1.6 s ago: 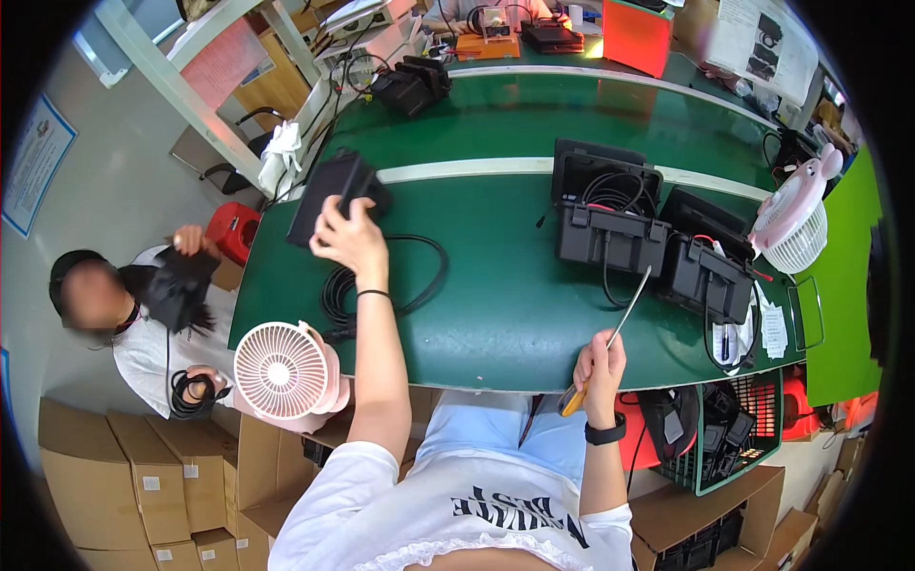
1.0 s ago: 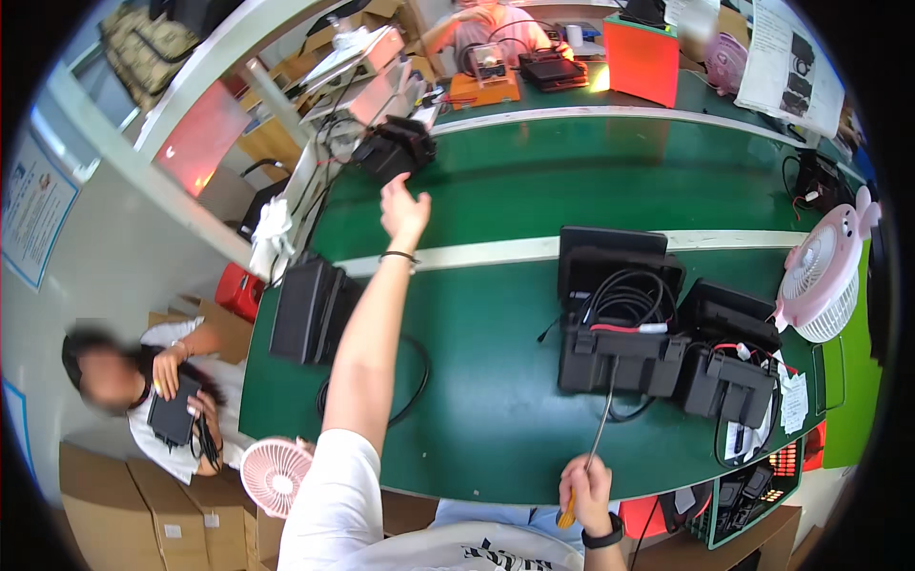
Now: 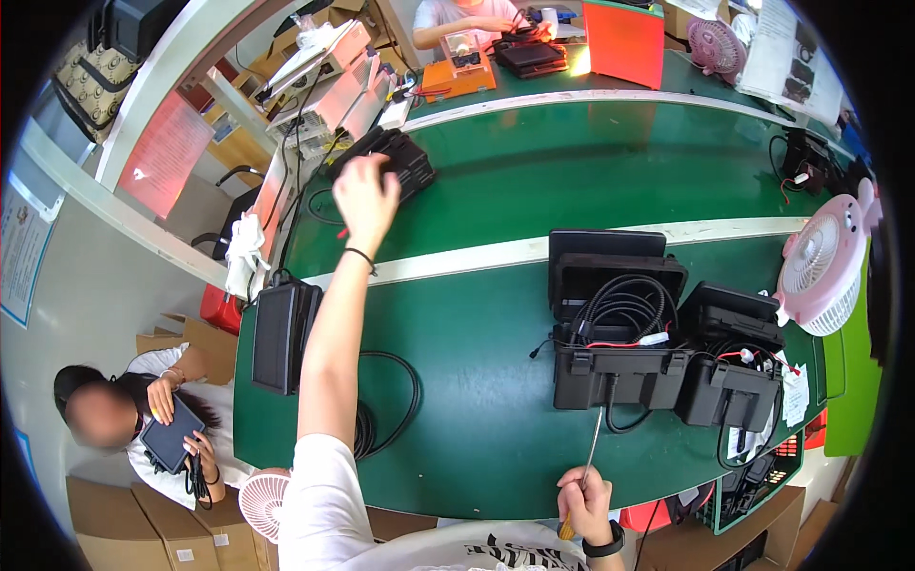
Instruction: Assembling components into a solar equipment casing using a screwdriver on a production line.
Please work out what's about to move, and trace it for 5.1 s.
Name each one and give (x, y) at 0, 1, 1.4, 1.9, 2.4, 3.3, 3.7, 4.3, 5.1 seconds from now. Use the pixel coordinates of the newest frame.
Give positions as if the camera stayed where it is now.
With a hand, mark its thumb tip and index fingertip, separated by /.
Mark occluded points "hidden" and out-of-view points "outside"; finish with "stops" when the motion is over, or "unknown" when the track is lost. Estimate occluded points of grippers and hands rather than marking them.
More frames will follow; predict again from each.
yellow-handled screwdriver: (583, 480) (576, 479) (583, 487) (554, 523) (600, 529) (597, 531) (598, 531) (609, 524) (623, 529)
black solar equipment case: (386, 168) (450, 314) (464, 488) (477, 510) (514, 499) (513, 498) (515, 497) (511, 505) (502, 498)
coiled black cable: hidden (447, 287) (466, 474) (466, 546) (344, 475) stops
left hand: (392, 179)/(379, 165) (441, 329)/(420, 309) (446, 499)/(435, 492) (462, 528)/(465, 510) (362, 471)/(319, 448) (464, 570)/outside (470, 541)/(477, 528) (526, 556)/(550, 525) (504, 516)/(538, 498)
right hand: (566, 483)/(562, 484) (556, 475)/(555, 473) (565, 478)/(568, 466) (531, 518)/(552, 480) (576, 519)/(597, 504) (573, 521)/(594, 511) (574, 521)/(592, 512) (588, 516)/(608, 504) (584, 512)/(606, 530)

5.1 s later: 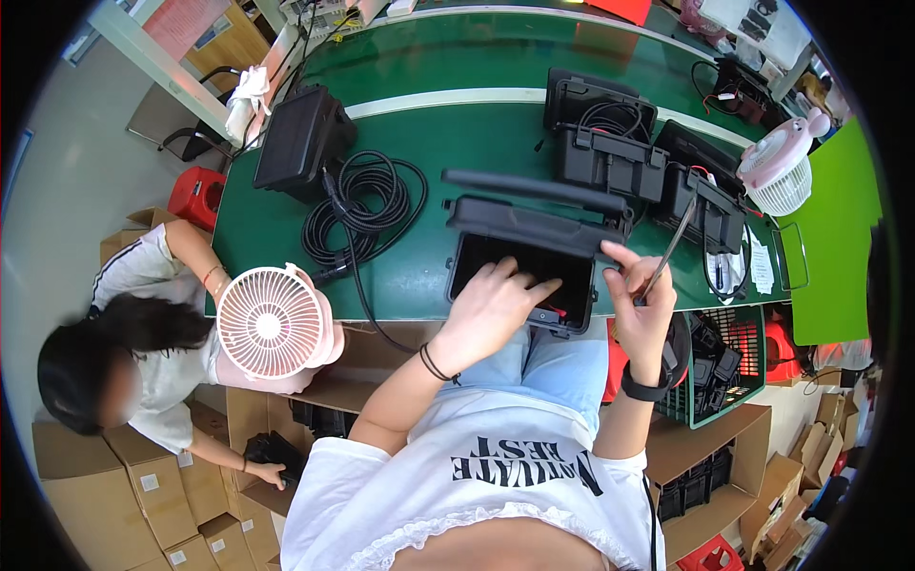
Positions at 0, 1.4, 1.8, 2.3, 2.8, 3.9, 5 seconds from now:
yellow-handled screwdriver: (650, 283) (633, 284) (616, 284) (615, 286) (606, 309) (597, 286) (607, 274)
black solar equipment case: (529, 257) (530, 250) (530, 237) (530, 237) (526, 237) (504, 250) (482, 214)
left hand: (521, 306)/(554, 280) (494, 291)/(457, 264) (487, 283)/(460, 247) (485, 282)/(471, 255) (484, 275)/(472, 255) (466, 281)/(450, 279) (463, 241)/(448, 197)
right hand: (609, 269)/(635, 283) (595, 270)/(621, 281) (559, 288)/(601, 272) (563, 293)/(598, 287) (560, 307)/(588, 304) (570, 265)/(586, 263) (579, 255)/(586, 257)

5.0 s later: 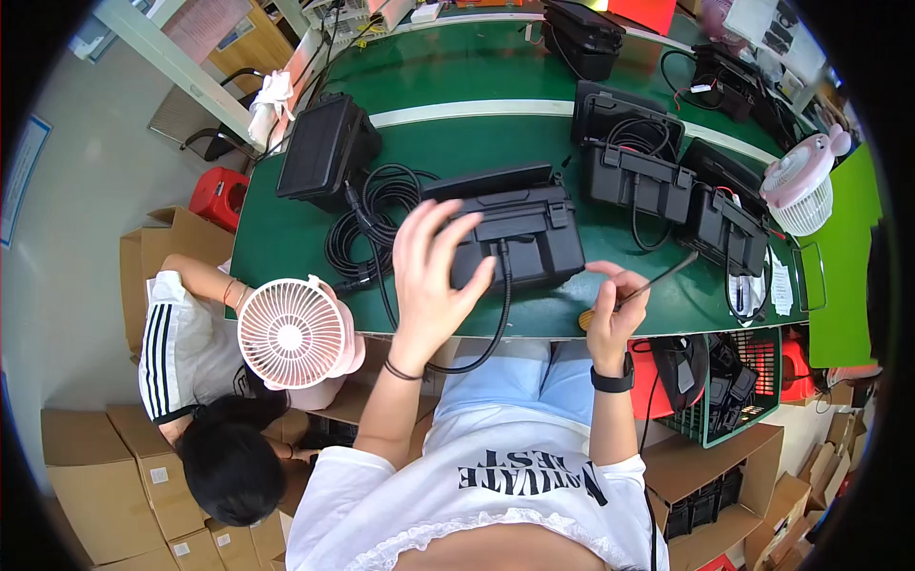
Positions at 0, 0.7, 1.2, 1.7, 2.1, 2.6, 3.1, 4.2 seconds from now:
yellow-handled screwdriver: (629, 295) (561, 332) (548, 333) (541, 336) (540, 334) (529, 353) (514, 341) (648, 297)
black solar equipment case: (508, 233) (507, 227) (505, 228) (505, 227) (505, 227) (505, 227) (504, 225) (520, 293)
left hand: (487, 259)/(473, 215) (499, 198)/(506, 192) (490, 197)/(500, 190) (489, 197)/(500, 189) (491, 198)/(500, 190) (481, 195)/(498, 191) (481, 196)/(499, 191) (534, 357)/(543, 339)
right hand: (602, 276)/(608, 278) (572, 354)/(567, 328) (548, 353)/(541, 321) (534, 355)/(542, 317) (537, 353)/(542, 315) (534, 357)/(513, 334) (516, 348)/(499, 329) (603, 294)/(626, 292)

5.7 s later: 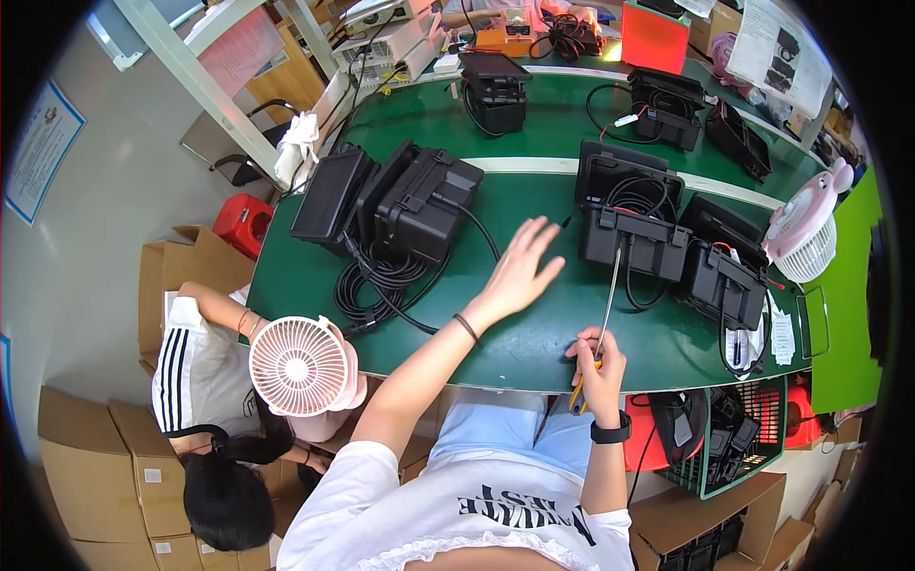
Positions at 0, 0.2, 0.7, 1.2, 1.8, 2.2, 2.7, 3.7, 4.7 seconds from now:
yellow-handled screwdriver: (599, 343) (603, 345) (593, 352) (592, 358) (589, 354) (619, 363) stops
black solar equipment case: (419, 203) (421, 200) (387, 186) stops
black solar equipment case: (495, 93) (495, 93) (495, 93) (486, 83) (531, 143) (523, 244) (524, 383) (511, 358) (528, 340)
left hand: (554, 257)/(547, 224) (502, 202)/(472, 182) (465, 150)/(438, 141) (473, 125)/(460, 115) (516, 188)/(502, 170) (535, 316)/(523, 297) (520, 427)/(536, 399) (443, 308)/(465, 300) (525, 347)/(527, 303)
right hand: (582, 340)/(580, 336) (584, 342)/(582, 337) (575, 350)/(574, 345) (576, 356)/(572, 352) (576, 344)/(573, 339) (605, 354)/(603, 342) (606, 372)/(610, 347) (605, 361)/(605, 326) (588, 387)/(618, 320)

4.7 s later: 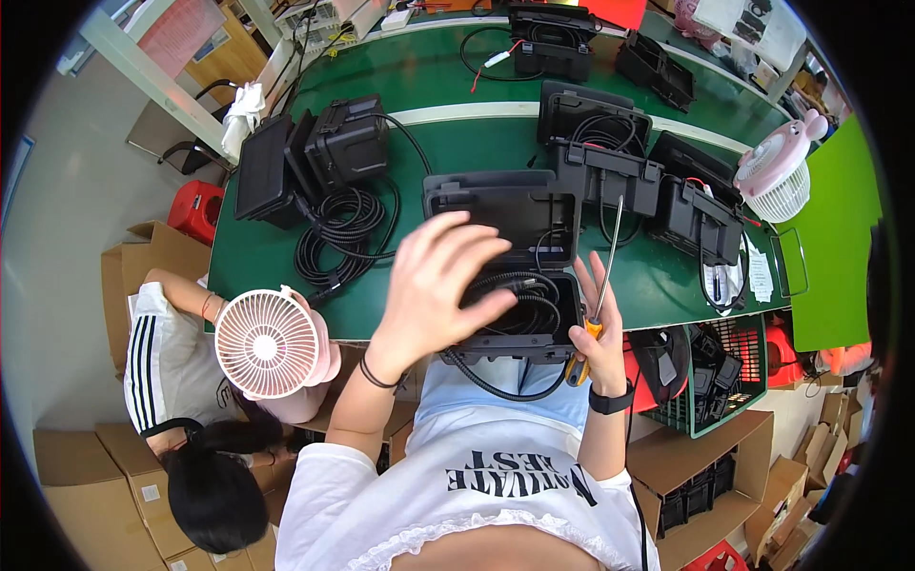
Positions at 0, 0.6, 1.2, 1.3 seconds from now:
black solar equipment case: (505, 283) (505, 293) (497, 300) (497, 299)
coiled black cable: (515, 304) (392, 231) (387, 262) (387, 262)
left hand: (501, 291)/(498, 244) (363, 254)/(335, 237) (426, 331)/(427, 305) (426, 333)/(430, 310)

